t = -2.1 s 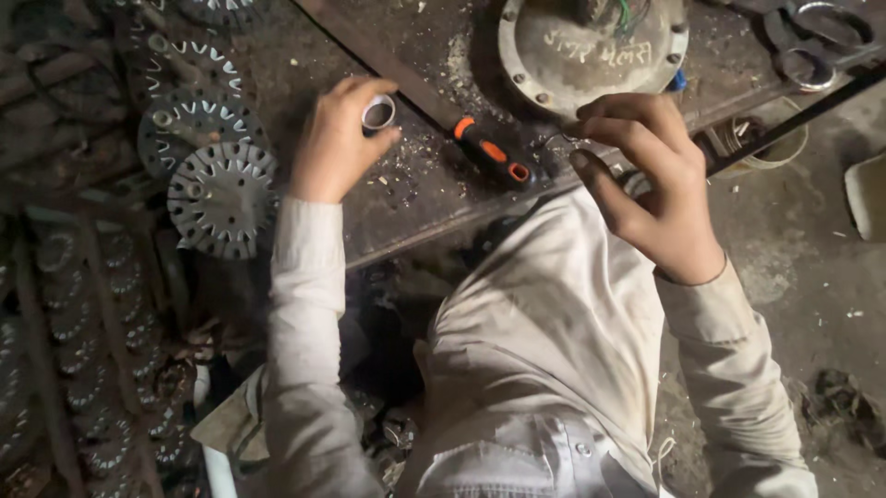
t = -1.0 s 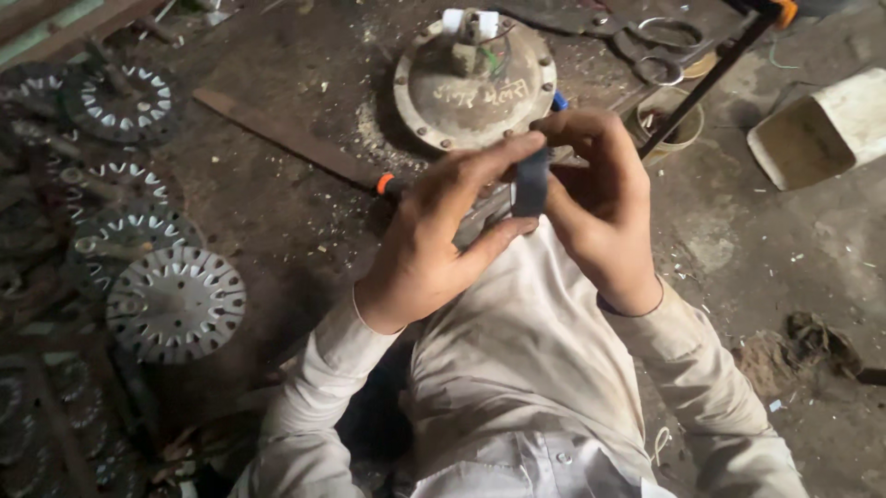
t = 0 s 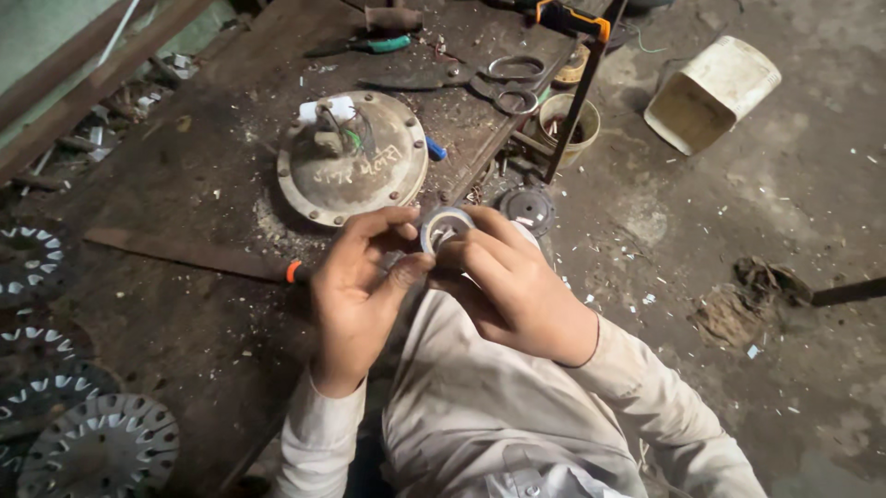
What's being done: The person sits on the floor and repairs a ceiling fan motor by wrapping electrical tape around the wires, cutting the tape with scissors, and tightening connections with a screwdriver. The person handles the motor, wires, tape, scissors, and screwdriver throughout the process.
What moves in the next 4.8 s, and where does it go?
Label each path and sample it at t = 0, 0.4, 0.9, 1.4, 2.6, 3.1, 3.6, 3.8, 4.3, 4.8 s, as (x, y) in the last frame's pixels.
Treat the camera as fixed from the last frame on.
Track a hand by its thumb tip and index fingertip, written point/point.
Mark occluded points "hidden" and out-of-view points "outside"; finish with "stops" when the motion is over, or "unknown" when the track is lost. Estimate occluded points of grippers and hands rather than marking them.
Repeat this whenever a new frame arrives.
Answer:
black electrical tape roll: (447, 231) (471, 240) (484, 246) (434, 233) (416, 140) (407, 138) (403, 127) (401, 127) (405, 116) (402, 106)
left hand: (429, 260)/(410, 214) (427, 256)/(413, 211) (438, 260)/(427, 223) (419, 284)/(406, 267) (364, 161)/(384, 132) (367, 135)/(363, 119) (363, 141)/(367, 127) (361, 140)/(363, 126) stops
right hand: (437, 287)/(444, 259) (456, 288)/(468, 256) (472, 291)/(482, 268) (443, 262)/(442, 215) (411, 145)/(409, 129) (395, 149)/(399, 140) (379, 140)/(386, 131) (378, 145)/(382, 136) (380, 146)/(382, 134) (382, 143)/(378, 122)

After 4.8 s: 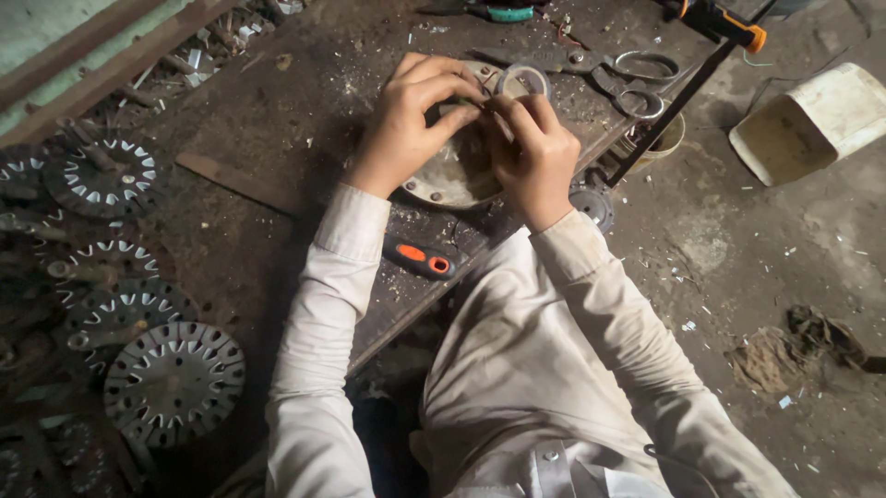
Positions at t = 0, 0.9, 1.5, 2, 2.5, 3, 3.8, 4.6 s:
black electrical tape roll: (522, 87) (517, 91) (465, 81) (474, 121) (481, 156) (481, 135) (495, 133) (508, 100)
left hand: (471, 115)/(474, 97) (477, 136)/(471, 114) (459, 156)/(452, 142) (459, 161)/(448, 140) (443, 120)/(436, 115) (439, 133)/(438, 125) (466, 125)/(473, 110) (462, 127)/(470, 120)
right hand: (489, 123)/(494, 100) (494, 127)/(490, 96) (500, 125)/(467, 94) (466, 134)/(430, 87) (458, 162)/(472, 118) (496, 121)/(505, 95) (508, 148)/(527, 111) (525, 85)/(542, 70)

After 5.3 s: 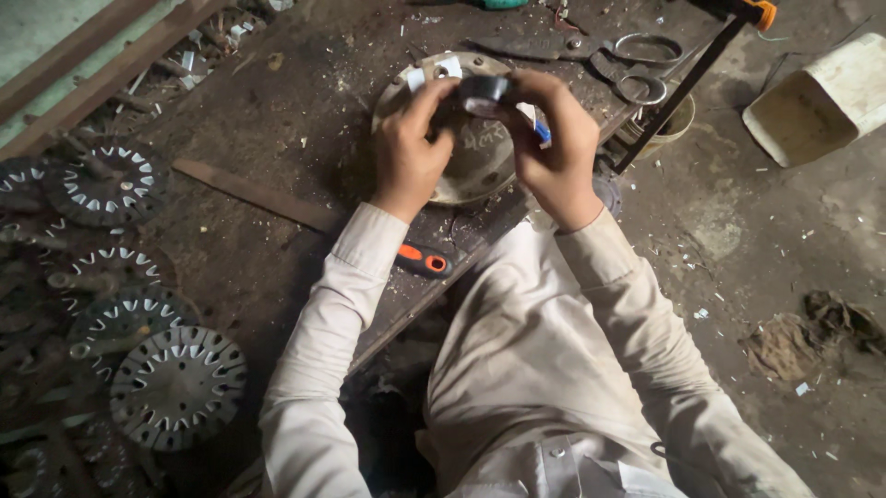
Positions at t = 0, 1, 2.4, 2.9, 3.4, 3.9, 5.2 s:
black electrical tape roll: (485, 95) (488, 130) (491, 82) (504, 112) (510, 101) (504, 69) (498, 76)
left hand: (444, 120)/(455, 72) (466, 105)/(480, 84) (465, 117)/(458, 92) (469, 105)/(475, 89) (483, 101)/(486, 80) (471, 108)/(468, 96) (474, 111)/(482, 101)
right hand: (504, 108)/(518, 81) (507, 183)/(507, 153) (508, 116)/(521, 73) (499, 156)/(500, 123) (504, 129)/(516, 124) (509, 109)/(502, 59) (499, 104)/(500, 67)

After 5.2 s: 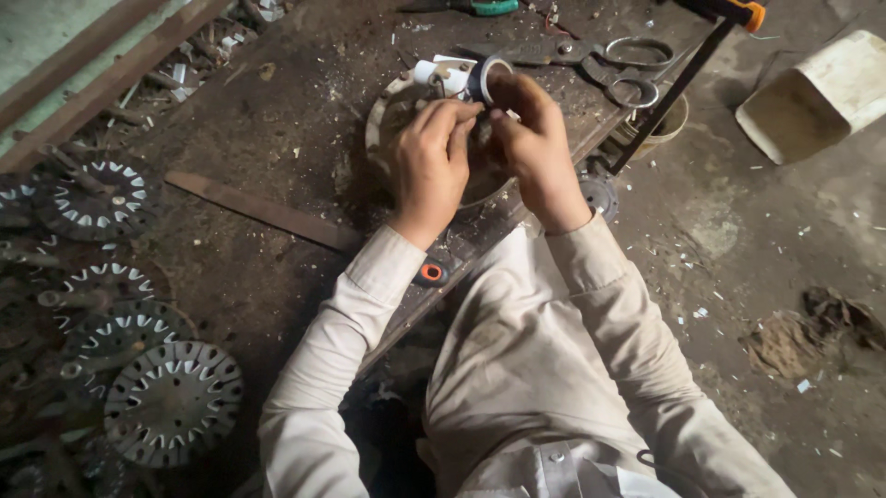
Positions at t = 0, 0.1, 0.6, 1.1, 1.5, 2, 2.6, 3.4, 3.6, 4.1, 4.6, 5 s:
black electrical tape roll: (490, 82) (491, 82) (484, 117) (505, 118) (496, 95) (490, 98) (472, 133) (498, 116) (498, 98) (468, 94) (497, 140) (502, 105)
left hand: (466, 118)/(473, 108) (463, 122)/(458, 112) (451, 126)/(454, 105) (473, 119)/(479, 104) (463, 119)/(474, 106) (464, 122)/(454, 119) (457, 124)/(446, 118) (466, 111)/(471, 107) (468, 114)/(476, 101) (447, 121)/(445, 96) (439, 106)/(450, 94) (457, 139)/(466, 100)
right hand: (491, 109)/(491, 73) (497, 120)/(498, 75) (480, 148)/(491, 119) (490, 149)/(503, 143) (492, 119)/(496, 102) (501, 125)/(509, 72) (470, 149)/(496, 121) (489, 141)/(501, 134) (496, 122)/(497, 102) (479, 119)/(497, 78) (524, 123)/(517, 140) (545, 139)/(515, 96)

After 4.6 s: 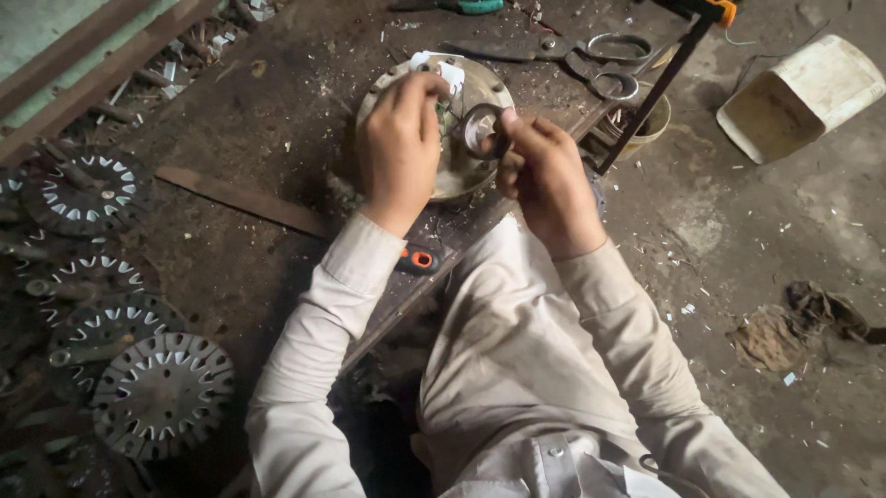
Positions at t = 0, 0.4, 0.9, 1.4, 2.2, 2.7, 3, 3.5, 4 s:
black electrical tape roll: (485, 131) (489, 95) (475, 130) (449, 157) (468, 125) (479, 117) (488, 121) (484, 131) (490, 131)
left hand: (428, 98)/(439, 86) (446, 132)/(454, 93) (442, 106)/(454, 96) (442, 117)/(451, 110) (440, 121)/(447, 102) (435, 118)/(445, 102) (446, 117)/(452, 97) (455, 119)/(450, 102) (455, 122)/(459, 106)
right hand: (510, 114)/(504, 131) (530, 126)/(501, 87) (471, 134)/(498, 83) (461, 153)/(473, 132) (474, 138)/(465, 120) (486, 112)/(495, 86) (496, 123)/(494, 112) (495, 126)/(488, 96) (500, 131)/(494, 105)

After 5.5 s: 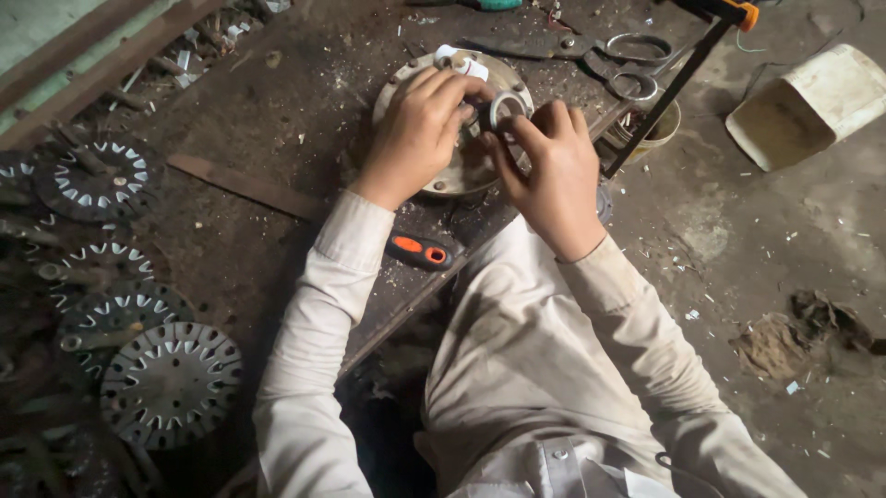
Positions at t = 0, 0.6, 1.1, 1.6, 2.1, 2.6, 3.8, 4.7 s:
black electrical tape roll: (508, 113) (512, 100) (502, 113) (503, 117) (497, 116) (496, 135) (493, 140) (474, 158)
large metal scissors: (581, 51) (581, 51) (581, 51) (585, 59) (609, 97) (626, 224) (635, 104) (616, 145)
left hand: (467, 111)/(477, 95) (479, 107)/(473, 93) (478, 118)/(479, 98) (471, 121)/(478, 110) (472, 120)/(472, 103) (466, 122)/(478, 105) (471, 115)/(473, 96) (484, 176)/(456, 153)
right hand: (493, 142)/(508, 127) (498, 133)/(513, 118) (547, 116)/(560, 83) (624, 108)/(624, 71) (618, 161)/(625, 142) (605, 261)/(643, 265) (693, 177)/(734, 123) (664, 187)/(698, 173)

